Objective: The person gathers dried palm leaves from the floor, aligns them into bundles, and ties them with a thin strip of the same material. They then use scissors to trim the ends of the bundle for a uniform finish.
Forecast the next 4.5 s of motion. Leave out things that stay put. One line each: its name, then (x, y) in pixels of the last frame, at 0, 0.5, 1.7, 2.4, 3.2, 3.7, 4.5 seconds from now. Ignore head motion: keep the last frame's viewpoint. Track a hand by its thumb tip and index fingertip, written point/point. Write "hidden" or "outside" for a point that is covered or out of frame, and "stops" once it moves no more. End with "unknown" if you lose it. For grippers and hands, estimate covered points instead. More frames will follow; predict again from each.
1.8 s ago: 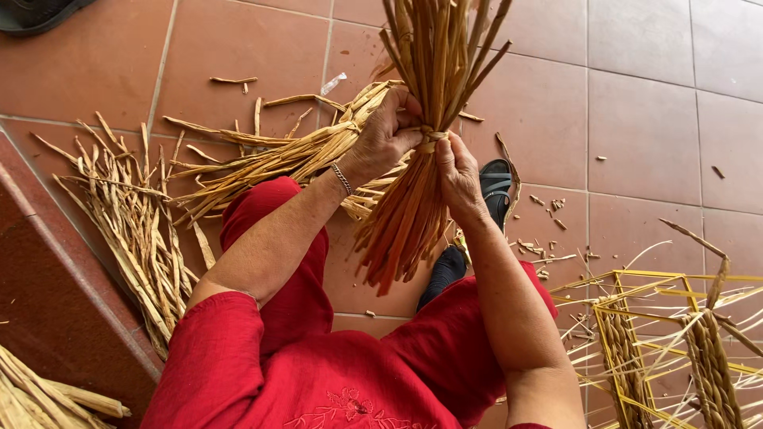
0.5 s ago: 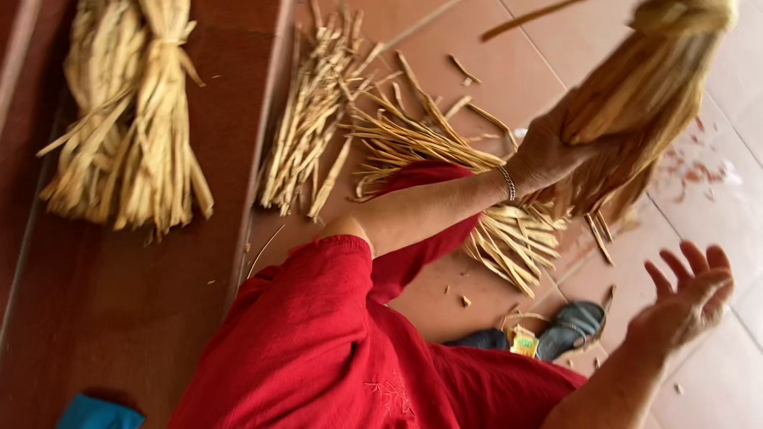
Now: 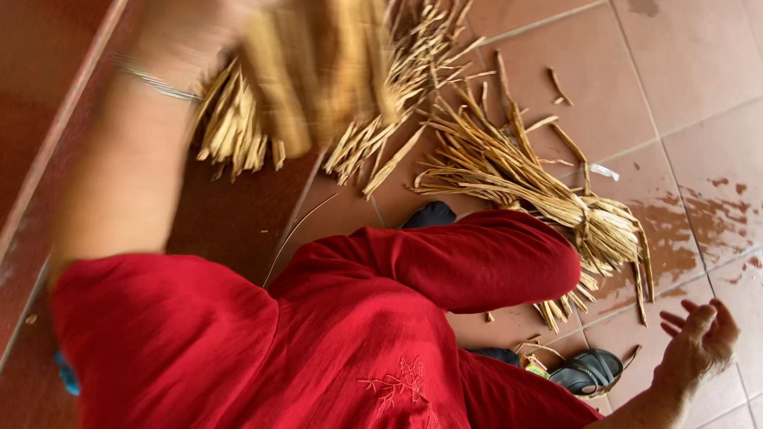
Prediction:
thick tied bundle of dried leaves: (536, 191) (536, 191) (542, 211) (543, 223) outside outside (659, 362)
right hand: (707, 309)/(712, 303) (641, 296)/(654, 298) (637, 371)/(664, 365) (625, 399)/(660, 397) (627, 347)/outside (642, 334)/outside (612, 323)/(653, 306)

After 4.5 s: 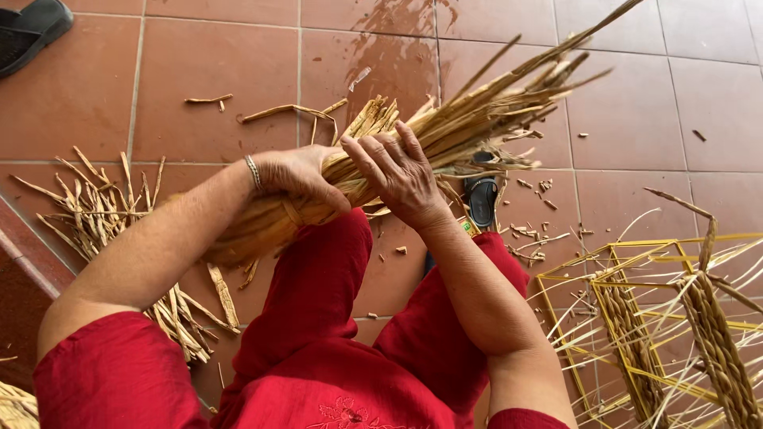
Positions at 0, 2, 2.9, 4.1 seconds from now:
thick tied bundle of dried leaves: (381, 161) outside outside hidden
small tied bundle of dried leaves: (376, 119) (376, 119) (376, 119) (314, 198)
left hand: (347, 208)/(360, 186) outside outside (284, 185)/(275, 188)
right hand: (368, 166)/(348, 134) (387, 141)/(386, 116) (368, 150)/(364, 125) (419, 212)/(424, 169)

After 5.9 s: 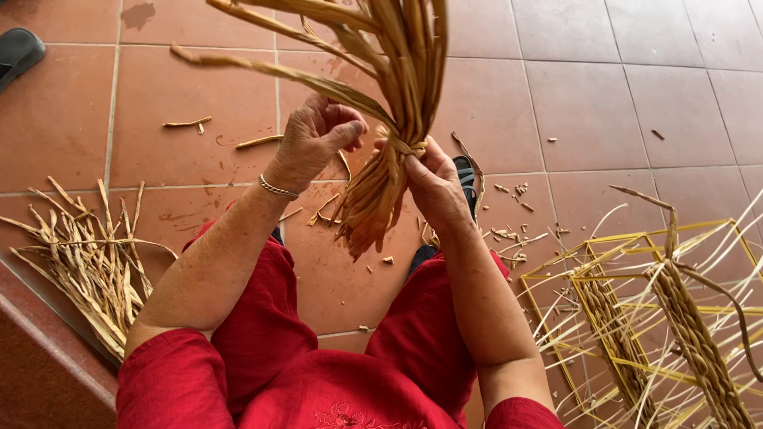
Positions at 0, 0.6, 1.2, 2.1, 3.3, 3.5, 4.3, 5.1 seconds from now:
small tied bundle of dried leaves: (403, 131) (393, 137) (459, 158) (457, 155) (494, 171) (524, 196) (549, 242) (432, 148)
thin dried leaf strip: (262, 141) (262, 141) (262, 141) (262, 141) (262, 141) (262, 141) (334, 156) (418, 90)
left hand: (359, 124)/(359, 106) (380, 133)/(386, 135) (374, 158)/(382, 145) (364, 188)/(374, 186) (251, 106)/(252, 122) (279, 130)/(276, 134) (360, 211)/(371, 205) (410, 190)/(415, 180)
right hand: (410, 153)/(396, 135) (379, 152)/(371, 146) (495, 122)/(436, 126) (498, 122)/(433, 127) (536, 141)/(479, 137) (566, 168)/(509, 161) (596, 206)/(531, 192) (467, 131)/(415, 132)

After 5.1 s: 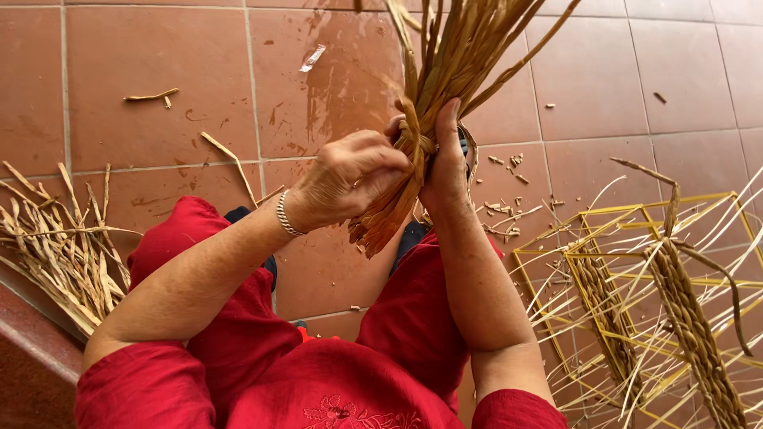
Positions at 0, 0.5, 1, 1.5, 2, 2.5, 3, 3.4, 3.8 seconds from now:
small tied bundle of dried leaves: (423, 119) (413, 118) (408, 120) (402, 118) (417, 123) (410, 126) (402, 121) (393, 124) (419, 87)
thin dried leaf strip: (405, 54) (373, 46) (371, 42) (371, 38) (387, 46) (353, 50) (312, 34) (268, 37) hidden
left hand: (398, 172)/(403, 161) (396, 144)/(400, 118) (397, 134)/(395, 120) (395, 122)/(381, 121) (395, 139)/(396, 122) (385, 150)/(390, 138) (369, 88)/(364, 85) (361, 61)/(360, 59) (379, 96)/(389, 72)
right hand: (461, 101)/(403, 103) (440, 101)/(389, 109) (439, 103)/(391, 97) (413, 124)/(384, 109) (393, 164)/(395, 127) (379, 159)/(387, 126) (383, 165)/(384, 117) (386, 155)/(381, 121) (422, 76)/(406, 62)

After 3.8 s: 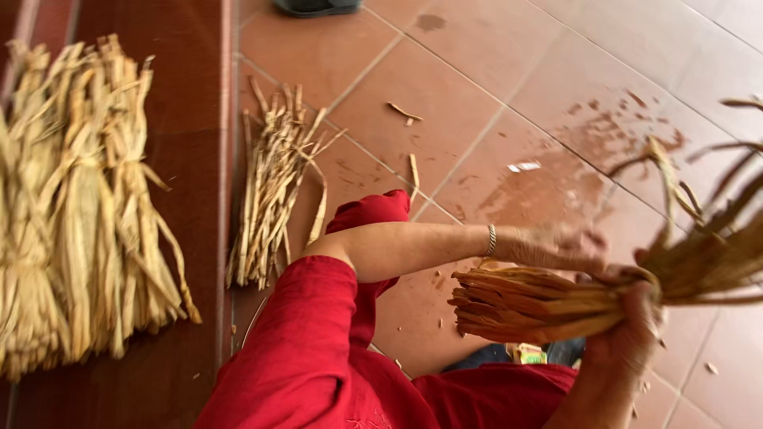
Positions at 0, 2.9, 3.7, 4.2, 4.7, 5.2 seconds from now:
long tied bundle of broad dried leaves: hidden (333, 92) (469, 209) (599, 323) (569, 331) (552, 351)
left hand: (587, 270)/(602, 255) (240, 23)/(275, 8) (440, 197)/(457, 176) (486, 282)/(466, 293) (483, 370)/(523, 332) (484, 379)/(504, 360)
right hand: (639, 287)/(629, 262) (388, 245)/(387, 227) (473, 285)/(491, 261) (587, 336)/(610, 324) (559, 357)/(578, 324) (548, 400)/(586, 363)

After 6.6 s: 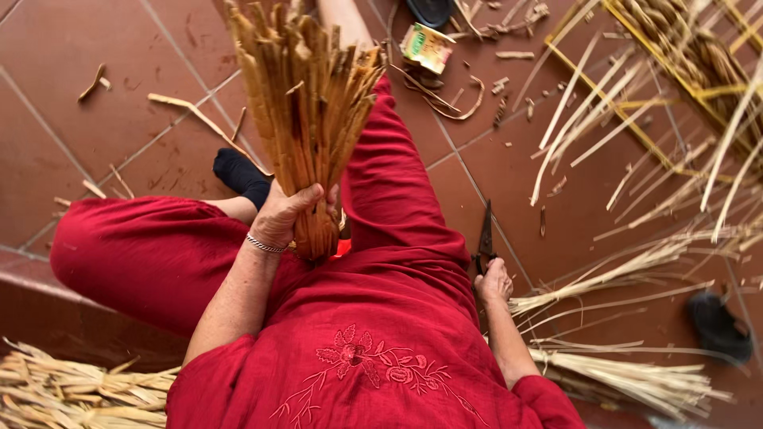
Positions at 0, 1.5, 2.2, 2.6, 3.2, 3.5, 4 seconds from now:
long tied bundle of broad dried leaves: (304, 137) (228, 145) (233, 148) (229, 150) (201, 173) (206, 169) (192, 180)
black scissors: (485, 242) (336, 130) (336, 125) (344, 130) (316, 127) (305, 118) (338, 103)
left hand: (318, 186)/(329, 171) (279, 184)/(274, 164) (281, 205)/(278, 181) (277, 209)/(271, 180) (232, 228)/(240, 150) (245, 232)/(228, 149) (246, 226)/(225, 158)
right hand: (475, 270)/(491, 255) (329, 176)/(344, 114) (332, 171)/(341, 103) (339, 163)/(347, 113) (320, 172)/(322, 111) (308, 171)/(310, 106) (342, 130)/(328, 111)

